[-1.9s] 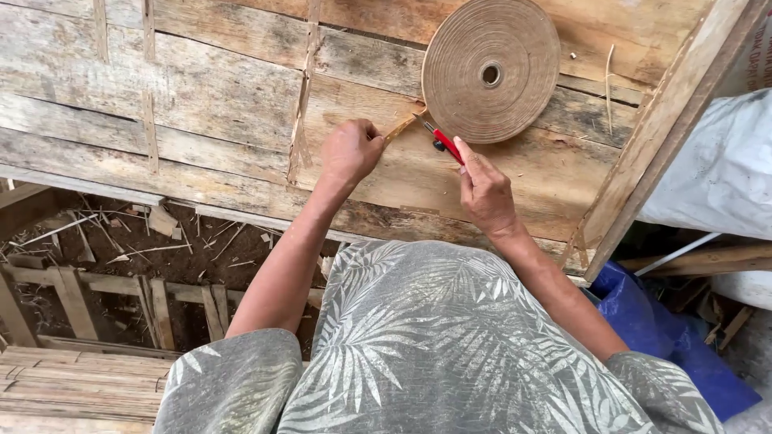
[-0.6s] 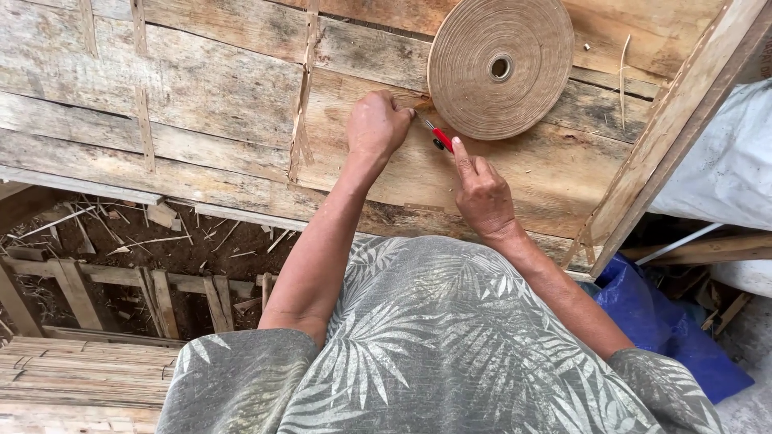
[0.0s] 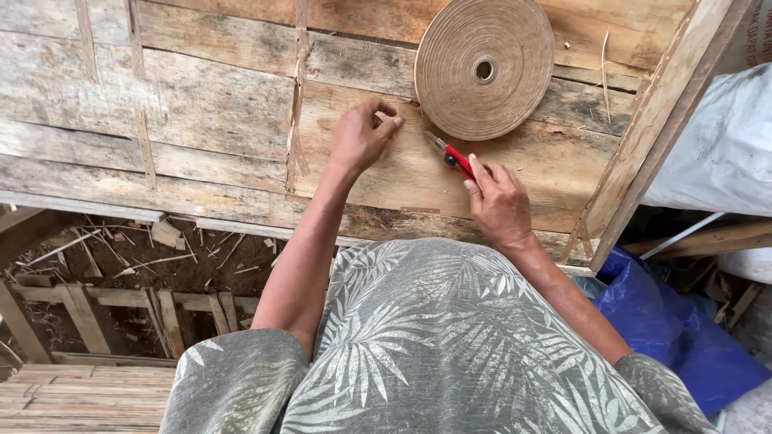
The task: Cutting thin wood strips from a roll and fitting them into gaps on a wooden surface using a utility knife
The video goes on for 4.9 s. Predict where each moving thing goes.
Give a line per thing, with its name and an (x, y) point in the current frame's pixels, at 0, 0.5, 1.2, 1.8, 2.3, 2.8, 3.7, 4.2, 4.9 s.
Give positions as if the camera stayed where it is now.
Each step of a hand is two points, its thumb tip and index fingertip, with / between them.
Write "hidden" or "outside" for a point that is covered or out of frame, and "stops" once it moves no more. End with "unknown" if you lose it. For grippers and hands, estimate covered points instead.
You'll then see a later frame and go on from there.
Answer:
red utility knife: (457, 158) (464, 163) (473, 170) stops
short strip of brown perforated tape: (393, 117) (429, 136) outside hidden hidden hidden outside outside (751, 86)
left hand: (399, 121)/(392, 115) (414, 130)/(412, 113) outside outside outside outside outside outside outside
right hand: (467, 182)/(470, 157) (449, 137)/(443, 142) outside outside outside outside outside outside outside

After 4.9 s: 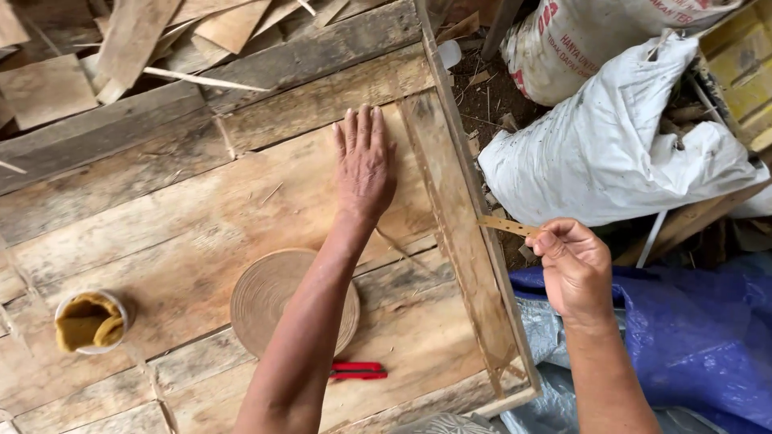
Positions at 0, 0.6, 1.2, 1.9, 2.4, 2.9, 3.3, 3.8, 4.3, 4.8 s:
short strip of brown perforated tape: (508, 225) (488, 95) (420, 80) (420, 86) (426, 89) (427, 93) hidden hidden hidden hidden
left hand: (396, 145)/(378, 110) (387, 123)/(372, 96) (396, 114)/(388, 71) (406, 121)/(399, 75) (405, 116)/(403, 77) (405, 114)/(403, 76) (399, 121)/(401, 77) (407, 134)/(400, 80) (417, 117)/(417, 82) (415, 115)/(414, 84)
right hand: (541, 236)/(543, 234) (515, 115)/(518, 110) (436, 83)/(437, 88) (438, 89)/(436, 93) (442, 103)/(444, 102) (438, 122)/(440, 97) (400, 127)/(416, 95) (403, 123)/(412, 78) (420, 140)/(425, 101) (425, 131)/(414, 87)

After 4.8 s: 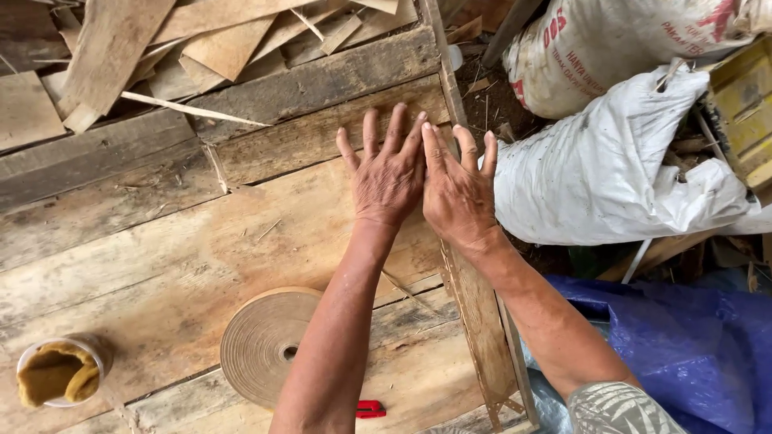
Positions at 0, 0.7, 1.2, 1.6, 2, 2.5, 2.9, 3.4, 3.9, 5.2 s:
red utility knife: (369, 409) (369, 409) (369, 409) (369, 409) (369, 409) (369, 409) (369, 409) (369, 409) (369, 409) (326, 388)
left hand: (423, 151)/(424, 118) (410, 127)/(410, 121) (405, 124)/(401, 127) (403, 124)/(398, 130) (403, 126)/(398, 132) (402, 124)/(396, 131) (403, 126)/(398, 127) (415, 133)/(411, 119) (418, 138)/(415, 107) outside
right hand: (435, 171)/(427, 125) (458, 131)/(455, 119) (446, 111)/(449, 120) (436, 111)/(448, 119) (441, 113)/(454, 117) (442, 113)/(454, 120) (448, 137)/(433, 115) (441, 157)/(430, 123) (425, 167)/(442, 125) (344, 408)/(330, 399)

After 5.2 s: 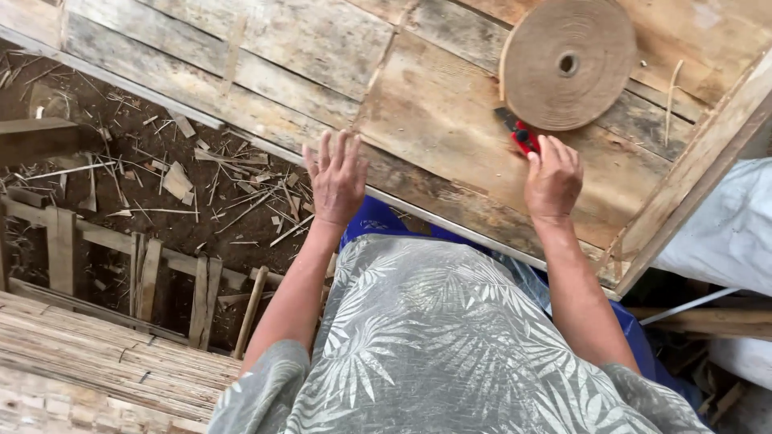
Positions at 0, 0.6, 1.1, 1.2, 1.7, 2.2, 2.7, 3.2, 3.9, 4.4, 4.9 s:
roll of brown tape: (567, 63) (567, 63) (567, 63) (567, 63) (567, 63) (567, 63) (556, 73) (493, 86) (346, 80) (352, 82) outside
red utility knife: (521, 135) (524, 155) (615, 132) (615, 122) (610, 127) (604, 142) (587, 143) (512, 164) (397, 142) (401, 139) (328, 55)
left hand: (368, 158)/(359, 135) (335, 126)/(324, 96) (238, 82)/(207, 64) (222, 82)/(186, 67) (167, 82)/(138, 94) (166, 87)/(140, 91) (158, 84)/(133, 86) (187, 84)/(155, 79) (176, 166)/(152, 172) (213, 164)/(221, 155) (114, 176)/(127, 178)
right hand: (530, 156)/(541, 134) (523, 165)/(531, 151) (585, 120)/(594, 135) (587, 113)/(591, 134) (590, 112)/(605, 129) (597, 125)/(602, 131) (578, 113)/(586, 122) (503, 131)/(514, 148) (375, 124)/(383, 133) (378, 130)/(388, 129) (312, 36)/(323, 49)

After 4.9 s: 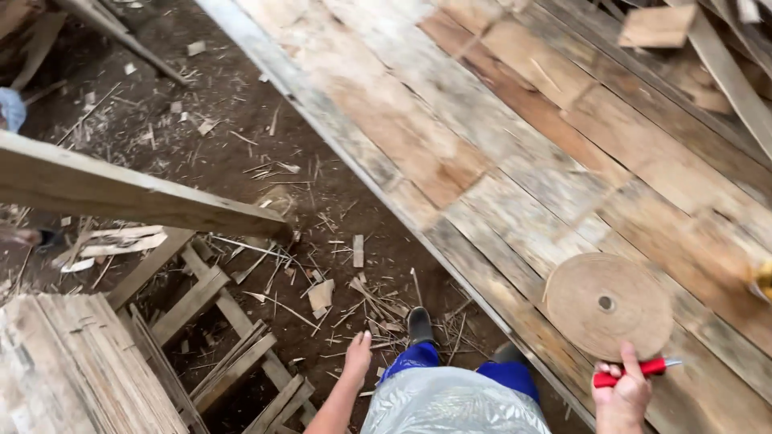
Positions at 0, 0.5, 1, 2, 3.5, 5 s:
roll of brown tape: (607, 306) (579, 293) (568, 261) (479, 220) (393, 160) (304, 40)
red utility knife: (637, 370) (613, 352) (616, 340) (624, 312) (493, 220) (361, 72)
plastic cup with yellow sponge: (764, 281) (764, 281) (764, 281) (764, 281) (481, 192) (357, 58)
left hand: (368, 331)/(363, 330) (382, 239)/(375, 237) (348, 188)/(344, 189) (448, 202)/(452, 207) (363, 156)/(369, 160) (281, 36)/(287, 46)
right hand: (624, 348)/(635, 364) (601, 329)/(603, 338) (573, 274)/(581, 288) (621, 293)/(621, 294) (481, 210)/(490, 217) (354, 67)/(360, 70)

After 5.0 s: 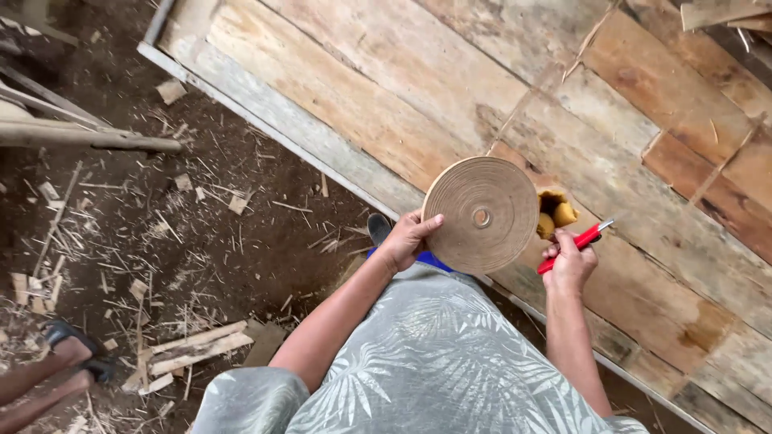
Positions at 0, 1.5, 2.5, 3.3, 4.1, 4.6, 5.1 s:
roll of brown tape: (481, 216) outside outside stops
red utility knife: (577, 244) (462, 71) (440, 75) (384, 91) (362, 41) (355, 49) (363, 51)
plastic cup with yellow sponge: (554, 215) (436, 26) (422, 28) stops
left hand: (446, 219)/(445, 218) outside (312, 26)/(324, 15) (322, 51)/(330, 41) (316, 36)/(324, 38) (311, 33)/(313, 38) (312, 20)/(316, 23)
right hand: (555, 229)/(567, 235) (445, 62)/(448, 69) (429, 62)/(428, 70) (368, 87)/(379, 85) (348, 46)/(352, 36) (350, 57)/(350, 39) (351, 55)/(355, 44)

